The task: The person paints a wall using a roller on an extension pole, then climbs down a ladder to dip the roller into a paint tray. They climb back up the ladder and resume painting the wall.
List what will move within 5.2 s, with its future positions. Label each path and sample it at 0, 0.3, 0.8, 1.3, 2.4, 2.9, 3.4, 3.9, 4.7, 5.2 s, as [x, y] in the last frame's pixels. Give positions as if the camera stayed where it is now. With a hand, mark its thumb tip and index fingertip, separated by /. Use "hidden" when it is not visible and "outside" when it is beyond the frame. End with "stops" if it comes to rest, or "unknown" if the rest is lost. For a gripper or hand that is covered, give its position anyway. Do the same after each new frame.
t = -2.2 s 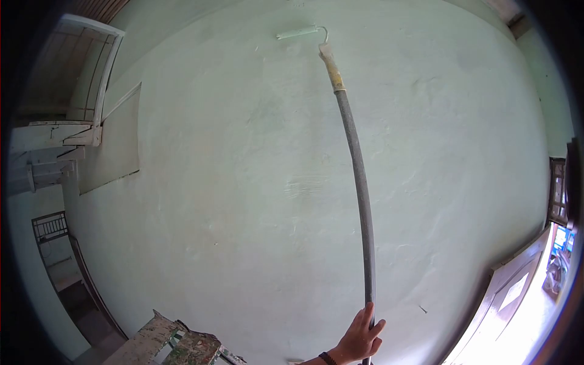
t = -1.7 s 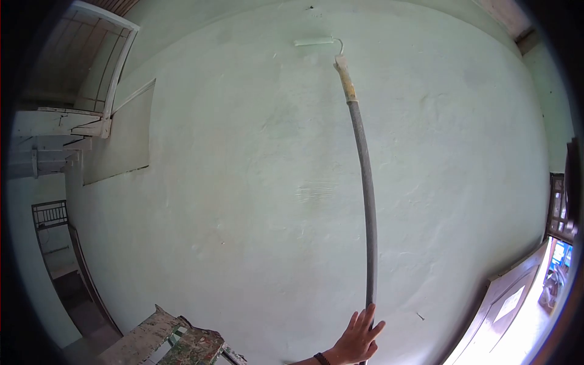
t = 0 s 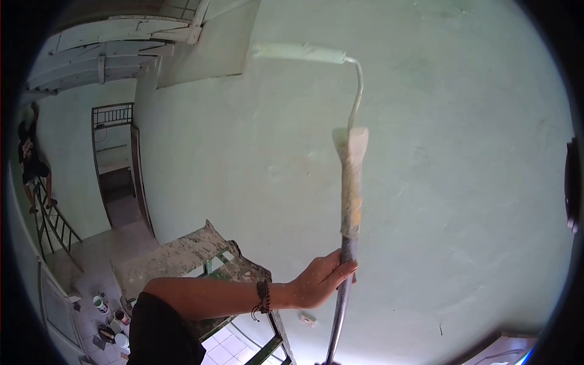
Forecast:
paint roller on extension pole: [349, 239] [344, 269] [330, 290] [320, 296] [327, 296] [323, 300] [318, 303] [319, 303] [489, 266] hidden
left hand: [353, 263]/[355, 267] [348, 283]/[348, 286] [312, 181]/[312, 164] [284, 163]/[285, 149] [285, 161]/[288, 141] [274, 166]/[282, 149] [276, 171]/[281, 148] [291, 164]/[290, 154] [296, 275]/[287, 270] [299, 277]/[287, 275]
right hand: [322, 364]/[323, 364] [321, 328]/[327, 334] [311, 330]/[317, 339] [303, 333]/[310, 341] [305, 334]/[312, 342] unknown

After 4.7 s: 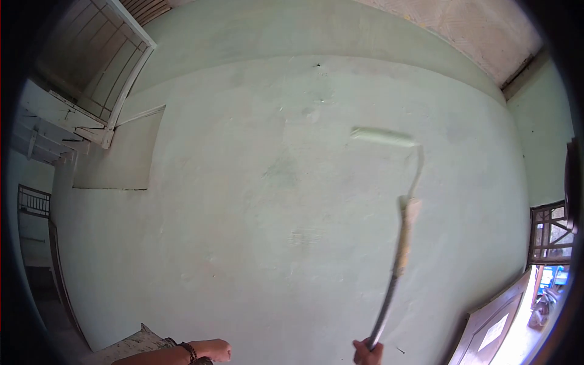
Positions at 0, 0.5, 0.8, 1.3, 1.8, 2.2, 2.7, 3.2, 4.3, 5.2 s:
paint roller on extension pole: [391, 287] [503, 323] [463, 316] [391, 311] [233, 348] [212, 354] [205, 346] outside outside outside
left hand: [232, 356]/[224, 355] [235, 356]/[225, 358] [227, 341]/[222, 341] [219, 356]/[212, 336] outside/[169, 364] outside outside outside outside outside
right hand: [358, 339]/[362, 349] [453, 352]/[449, 364] [427, 348]/[427, 359] [367, 333]/[371, 338] outside outside outside outside outside outside

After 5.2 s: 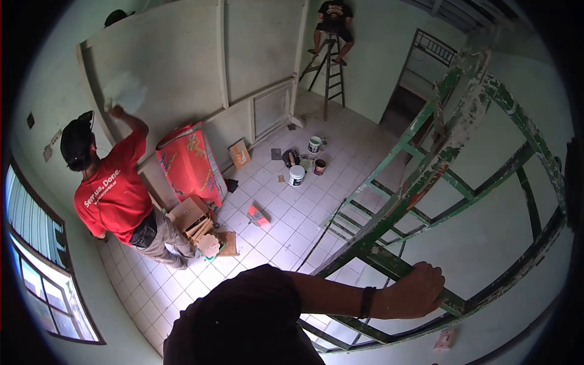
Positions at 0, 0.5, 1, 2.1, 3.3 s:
paint roller on extension pole: [516, 340] [518, 329] [488, 350] outside hidden
left hand: [441, 297]/[427, 286] [438, 299]/[437, 283] [434, 301]/[436, 285] [450, 290]/[448, 266] [440, 298]/[442, 284]
right hand: [439, 362]/outside [452, 350]/[444, 363] [429, 359]/outside outside outside

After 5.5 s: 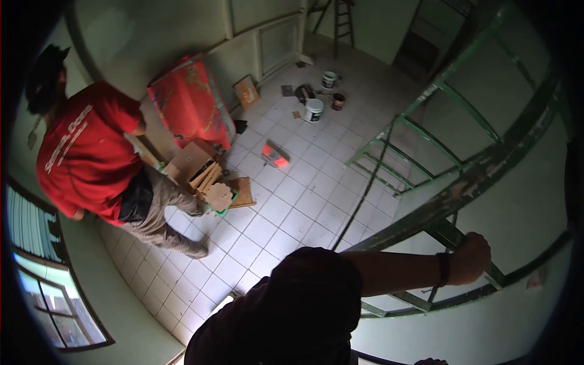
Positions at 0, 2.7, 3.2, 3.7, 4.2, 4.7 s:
paint roller on extension pole: [383, 361] hidden hidden hidden outside outside
left hand: [476, 263]/[473, 259] [484, 252]/[483, 232] [485, 261]/[481, 236] [485, 247]/[479, 214] [483, 227]/[486, 197] [469, 223]/[476, 188]
right hand: [447, 358]/outside [392, 359]/outside outside unknown

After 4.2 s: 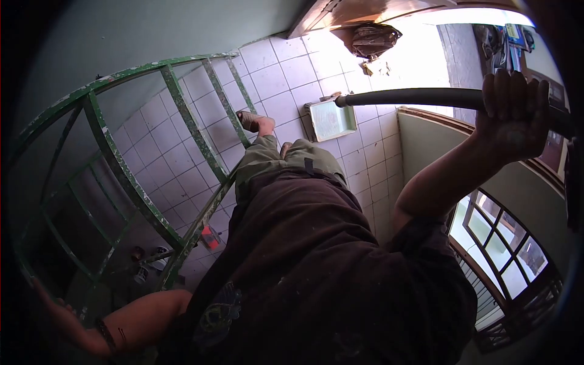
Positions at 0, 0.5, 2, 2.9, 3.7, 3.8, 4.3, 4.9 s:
paint roller on extension pole: [456, 98] [449, 177] [354, 182] [340, 174] [346, 194] [347, 197] [352, 185] [350, 180]
right hand: [544, 94]/[529, 116] [496, 175]/[484, 188] [348, 191]/[349, 193] [339, 188]/[341, 190] [343, 209]/[342, 213] [342, 210]/[342, 214] [350, 185]/[352, 181] [347, 181]/[347, 181]

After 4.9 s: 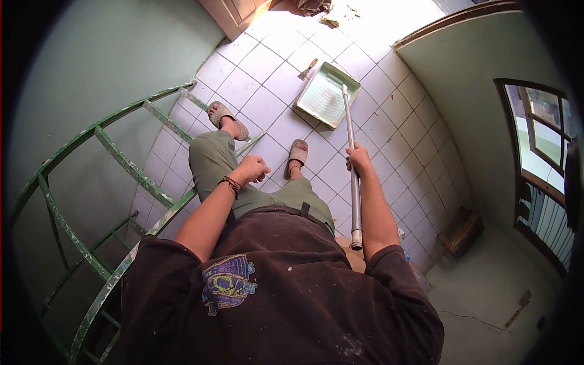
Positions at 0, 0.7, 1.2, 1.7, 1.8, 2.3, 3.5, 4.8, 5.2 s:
paint roller on extension pole: [351, 146] [351, 159] [354, 162] [354, 172] [353, 174] [354, 174] [348, 151] [362, 163] [369, 153]
left hand: [270, 170]/[265, 170] [270, 169]/[267, 168] [269, 169]/[265, 169] [268, 170]/[265, 168] [270, 168]/[266, 166] [270, 168]/[267, 167] [269, 166]/[265, 168] [269, 158]/[264, 158] [267, 164]/[260, 163]
right hand: [347, 149]/[348, 149] [349, 177]/[352, 172] [354, 183]/[358, 174] [353, 193]/[356, 193] [353, 195]/[356, 196] [353, 194]/[355, 190] [344, 161]/[347, 161] [357, 173]/[360, 174] [365, 160]/[366, 158]

